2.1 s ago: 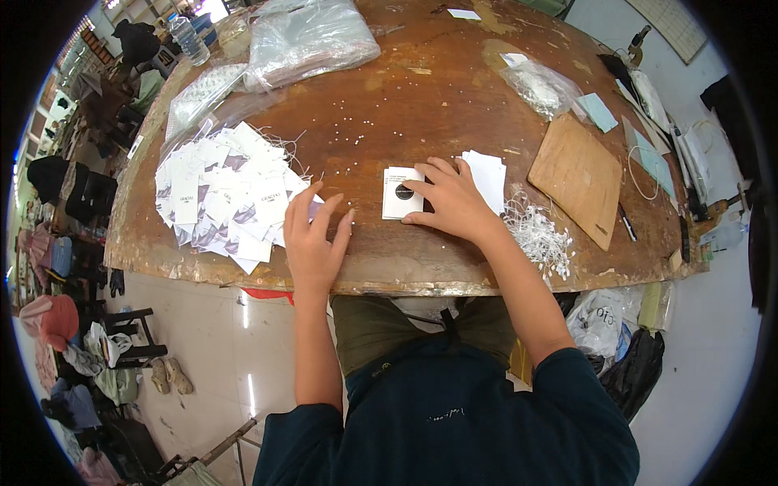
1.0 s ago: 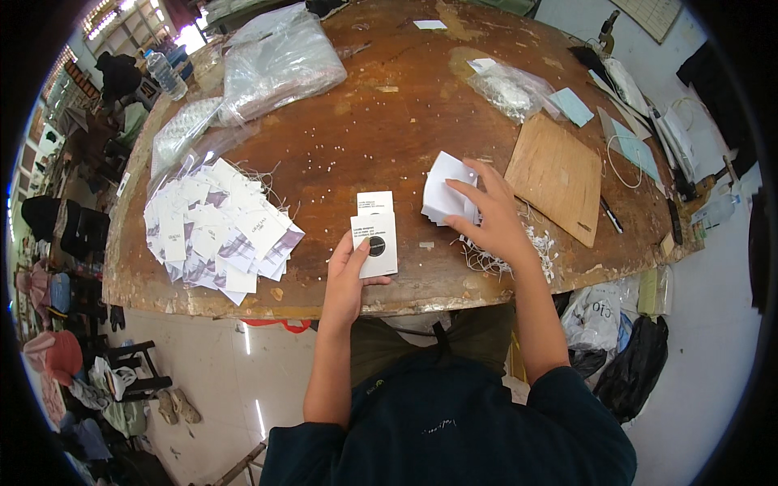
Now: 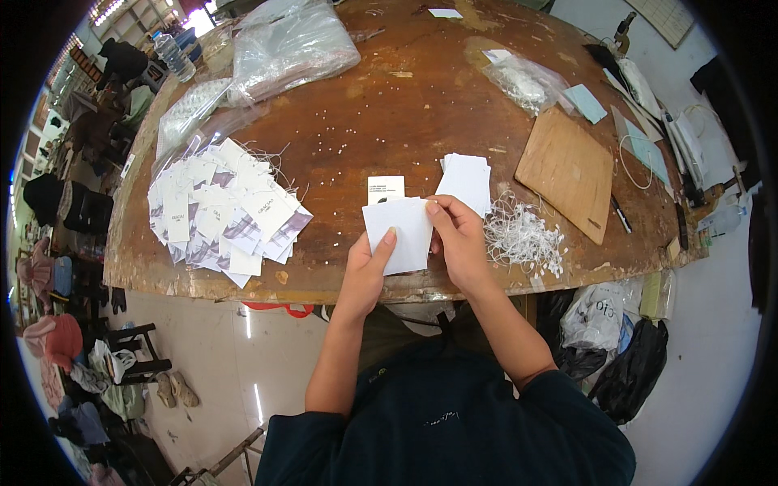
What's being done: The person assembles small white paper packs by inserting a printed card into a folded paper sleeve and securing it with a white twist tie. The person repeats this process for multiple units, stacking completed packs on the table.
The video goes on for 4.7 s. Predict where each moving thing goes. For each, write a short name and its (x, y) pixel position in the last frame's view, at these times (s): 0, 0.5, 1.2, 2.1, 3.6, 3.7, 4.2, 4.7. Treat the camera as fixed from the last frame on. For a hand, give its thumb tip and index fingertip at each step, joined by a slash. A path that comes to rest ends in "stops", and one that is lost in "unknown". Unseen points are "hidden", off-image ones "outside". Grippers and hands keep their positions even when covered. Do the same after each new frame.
printed card with black circle: (421, 224) (427, 228) (408, 231) (426, 236) (304, 205) (282, 208) (275, 212) (275, 212)
white paper card with purple-patterned face: (396, 236) (399, 239) (380, 241) (396, 244) (314, 222) (296, 221) hidden hidden
thin white string tie: hidden hidden (480, 228) (511, 202) (348, 216) hidden hidden hidden
left hand: (389, 229)/(400, 223) (393, 232)/(401, 225) (376, 235)/(378, 223) (395, 239)/(397, 229) (303, 235)/(307, 210) (282, 222)/(273, 196) (402, 228)/(380, 183) (393, 221)/(367, 173)
right hand: (429, 206)/(417, 208) (420, 208)/(418, 209) (480, 241)/(479, 231) (517, 206)/(522, 197) (473, 172)/(479, 162) (466, 183)/(476, 162) (458, 215)/(467, 179) (458, 212)/(469, 177)

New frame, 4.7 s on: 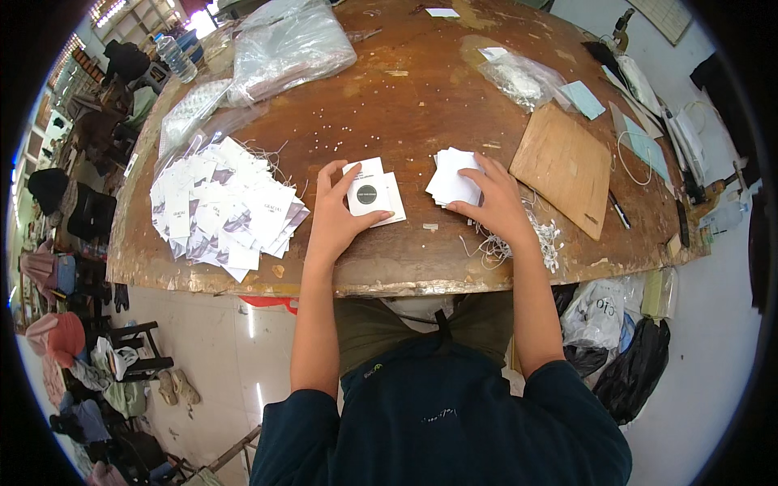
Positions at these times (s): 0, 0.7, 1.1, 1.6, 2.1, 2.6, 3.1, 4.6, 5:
printed card with black circle: (366, 188) (332, 197) (365, 202) (410, 208) (420, 206) (416, 203) (412, 199) (410, 213) (409, 221)
white paper card with purple-patterned face: (456, 177) (453, 169) (380, 222) (388, 226) (391, 228) (392, 233) (397, 236) (388, 233) (384, 240)
thin white string tie: hidden hidden hidden hidden hidden hidden hidden (501, 221) (470, 208)
left hand: (387, 216)/(361, 169) (344, 215)/(330, 189) (363, 215)/(386, 204) (383, 225)/(394, 216) (386, 228)/(395, 220) (392, 218)/(397, 210) (395, 220)/(399, 213) (385, 223)/(388, 214) (384, 229)/(386, 220)
right hand: (452, 207)/(464, 173) (456, 199)/(465, 169) (401, 253)/(395, 213) (423, 196)/(414, 197) (414, 203)/(410, 200) (414, 205)/(409, 202) (421, 204)/(414, 206) (537, 211)/(534, 198) (491, 197)/(496, 183)

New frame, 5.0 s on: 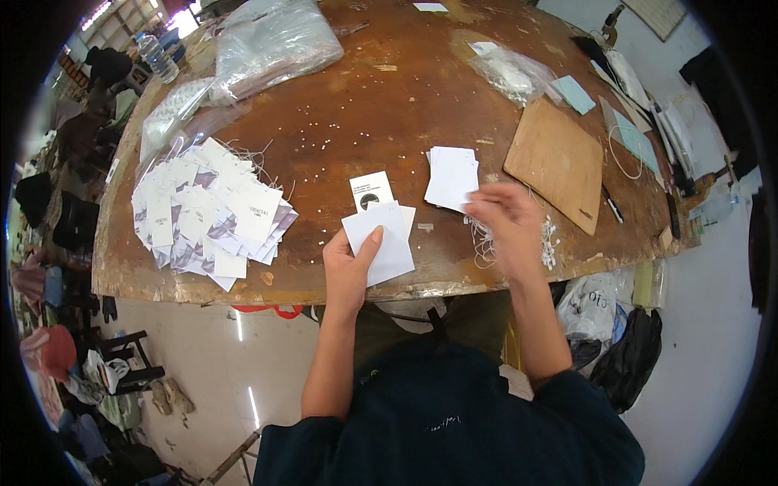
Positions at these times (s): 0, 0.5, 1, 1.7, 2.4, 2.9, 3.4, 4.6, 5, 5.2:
printed card with black circle: (406, 222) (405, 224) (393, 223) (391, 216) (365, 238) (287, 186) (280, 215) (267, 235) (271, 234) (257, 211)
white paper card with purple-patterned face: (379, 243) (379, 246) (373, 249) (373, 247) (333, 243) (281, 207) hidden (250, 231) (248, 226) (252, 222)
thin white string tie: (468, 207) (461, 204) (418, 228) (398, 224) (387, 211) (332, 166) (315, 180) (284, 206) (272, 203) (270, 187)
left hand: (377, 231)/(379, 221) (377, 233)/(379, 223) (371, 235)/(369, 225) (374, 234)/(371, 224) (380, 263)/(394, 245) (254, 242)/(255, 225) (306, 233)/(300, 217) (254, 238)/(239, 207) (263, 221)/(242, 191) (261, 221)/(253, 205)
right hand: (490, 195)/(495, 180) (477, 207)/(484, 198) (437, 213)/(438, 203) (405, 222)/(404, 216) (389, 202)/(389, 194) (353, 150)/(352, 150) (335, 161)/(337, 151) (299, 224)/(299, 216) (274, 191)/(260, 192) (277, 173)/(260, 169)

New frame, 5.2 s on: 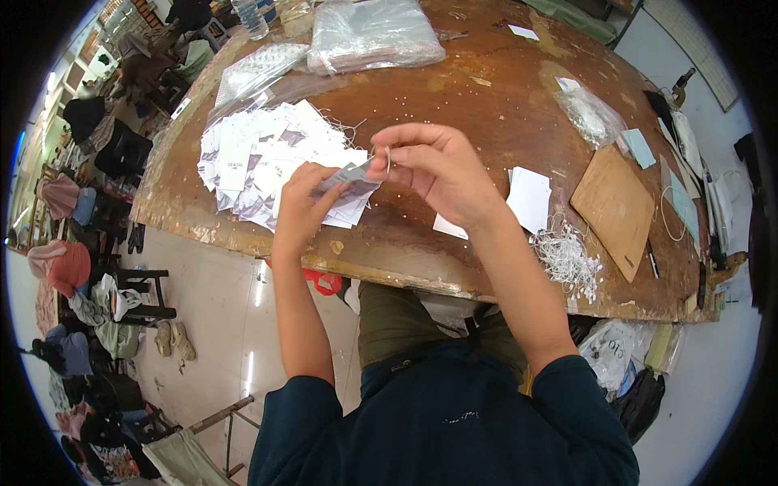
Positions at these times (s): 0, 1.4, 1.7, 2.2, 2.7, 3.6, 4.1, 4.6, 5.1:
printed card with black circle: (353, 180) (435, 227) (435, 220) (437, 229) (426, 200) (428, 230) (432, 249) (409, 220) (351, 182)
white paper card with purple-patterned face: (344, 188) (431, 248) (415, 249) (422, 254) (412, 249) (412, 207) (412, 220) (411, 232) (362, 193)
thin white string tie: (384, 159) (424, 135) (457, 128) (453, 178) (442, 190) (431, 186) (445, 170) (447, 159) hidden
left hand: (346, 191)/(340, 174) (457, 256)/(422, 188) (416, 231)/(423, 203) (396, 232)/(434, 197) (423, 223)/(433, 209) (405, 204)/(409, 183) (420, 228)/(413, 179) (400, 218)/(396, 205) (368, 192)/(356, 170)
right hand: (395, 149)/(378, 141) (433, 104)/(426, 97) (460, 90)/(454, 83) (453, 97)/(447, 92) (458, 117)/(453, 114) (454, 126)/(448, 130) (470, 112)/(466, 108) (485, 91)/(480, 93) (449, 239)/(452, 200)

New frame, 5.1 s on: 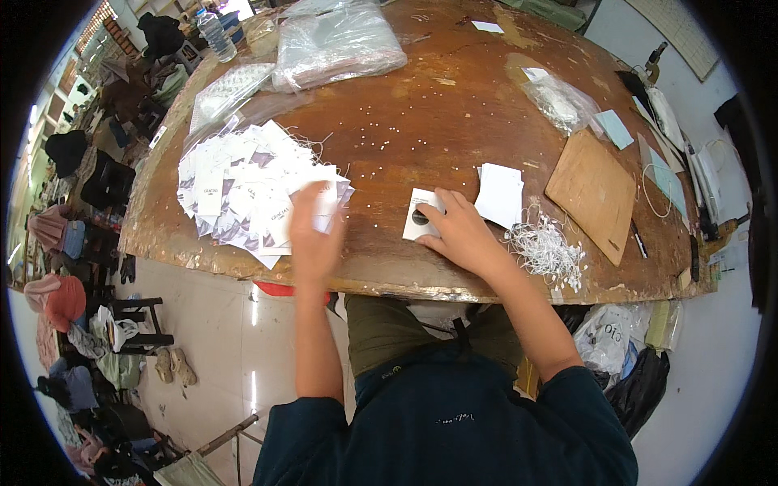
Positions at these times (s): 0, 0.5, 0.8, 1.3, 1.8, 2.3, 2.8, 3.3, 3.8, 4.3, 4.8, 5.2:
printed card with black circle: (423, 215) (446, 237) (429, 228) (423, 228) (421, 222) (422, 224) (421, 225) (420, 233) (446, 224) (472, 215) (473, 207) (470, 208)
white paper card with purple-patterned face: (500, 196) (500, 196) (499, 194) (503, 188) (505, 184) (502, 191) (499, 188) (452, 231) (449, 239) stops
left hand: (336, 205)/(323, 185) (435, 234)/(439, 221) (421, 224)/(430, 214) (412, 223)/(424, 212) (404, 217)/(417, 206) (405, 220)/(420, 209) (404, 219)/(418, 209) (397, 211)/(422, 203) (436, 235)/(436, 215) stops
right hand: (424, 243)/(423, 204) (456, 223)/(461, 200) (496, 228)/(505, 184) (501, 221)/(507, 185) (500, 217)/(507, 182) (496, 224)/(502, 184) (495, 218)/(496, 184) (460, 266)/(457, 216) (471, 215)/(457, 214) (481, 206)/(471, 205) (471, 211)/(467, 209) (467, 212)/(462, 209)

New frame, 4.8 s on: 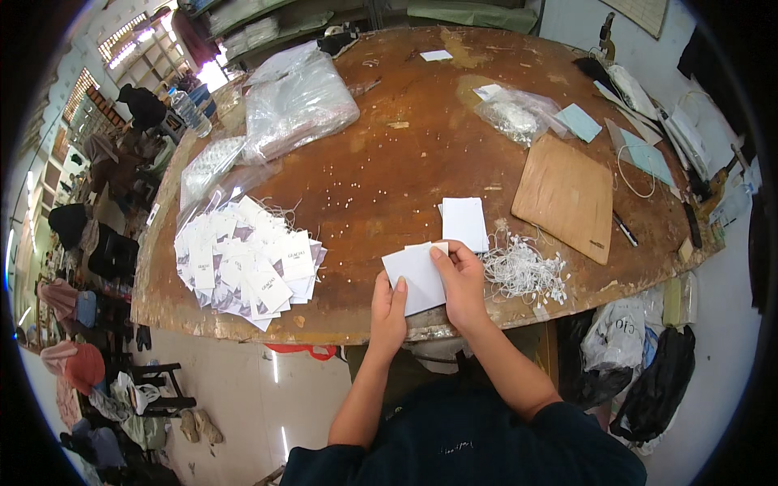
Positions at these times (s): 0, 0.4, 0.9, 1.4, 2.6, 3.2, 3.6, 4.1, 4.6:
printed card with black circle: (430, 248) (428, 250) (415, 266) (417, 271) (418, 275) (422, 278) (418, 271) (408, 272) (388, 289)
white paper card with purple-patterned face: (415, 279) (415, 281) (395, 286) (394, 288) (394, 291) (397, 294) (397, 296) (398, 299) (401, 310)
thin white string tie: hidden hidden hidden hidden (518, 227) (435, 269) (421, 273) stops
left hand: (401, 280)/(404, 265) (403, 280)/(403, 265) (390, 278)/(387, 267) (387, 280)/(385, 270) (388, 282)/(387, 272) (393, 286)/(392, 275) (395, 290)/(395, 278) (400, 295)/(398, 286) (387, 309)/(398, 295)
right hand: (434, 251)/(430, 249) (429, 253)/(426, 250) (456, 257)/(475, 222) (453, 252)/(452, 224) (530, 232)/(527, 225) (441, 275)/(442, 273) (424, 277)/(426, 280) (420, 283)/(424, 282) (410, 269)/(414, 279)

